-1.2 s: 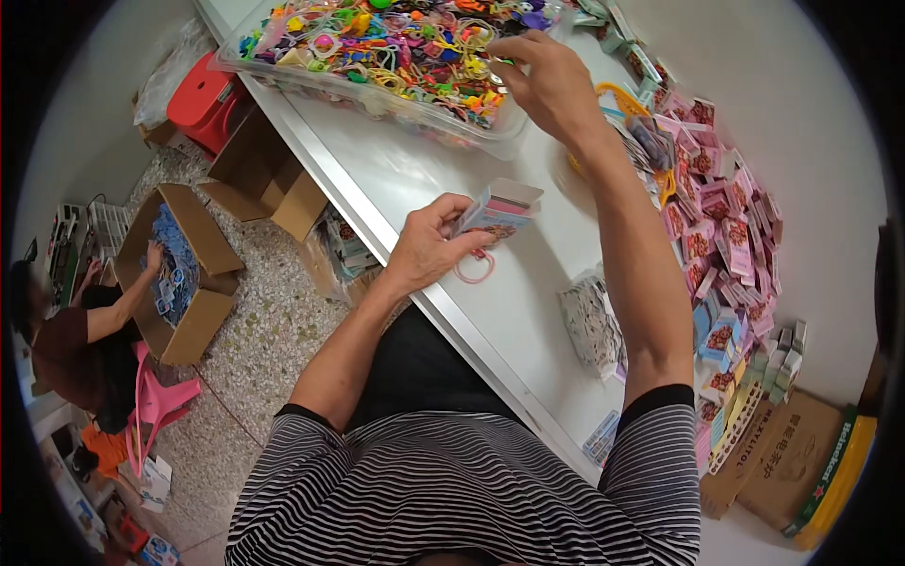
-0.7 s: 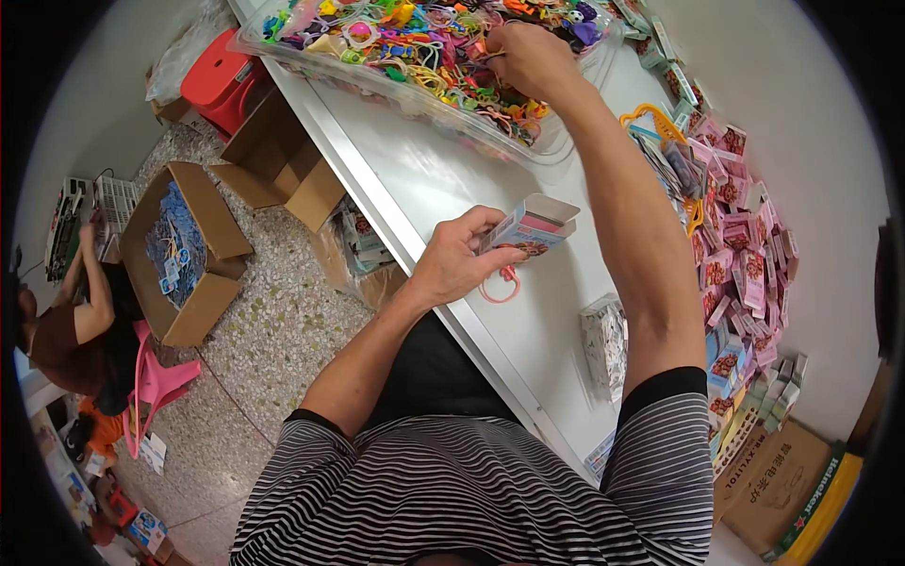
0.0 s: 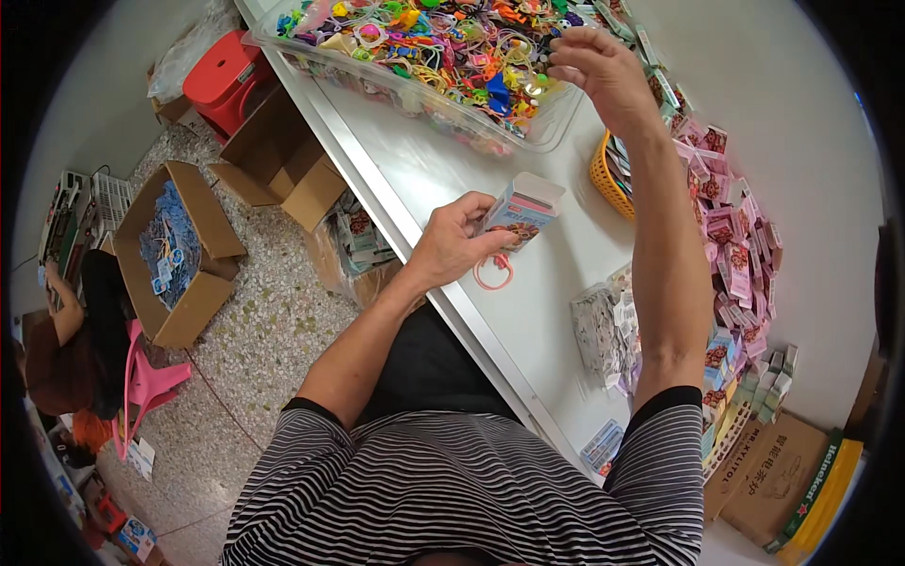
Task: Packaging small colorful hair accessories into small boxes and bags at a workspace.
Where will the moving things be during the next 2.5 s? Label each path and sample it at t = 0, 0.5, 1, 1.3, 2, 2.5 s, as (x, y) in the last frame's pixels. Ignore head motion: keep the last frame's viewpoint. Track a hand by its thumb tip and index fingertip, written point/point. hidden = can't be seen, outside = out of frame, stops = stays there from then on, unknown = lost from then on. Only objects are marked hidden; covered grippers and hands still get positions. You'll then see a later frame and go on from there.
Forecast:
yellow hair tie: hidden (522, 104) (527, 84) (592, 86) (530, 199) hidden
right hand: (565, 42)/(557, 35) (542, 105)/(543, 98) (545, 88)/(543, 79) (613, 91)/(599, 94) (556, 201)/(554, 187) (579, 138)/(576, 126)

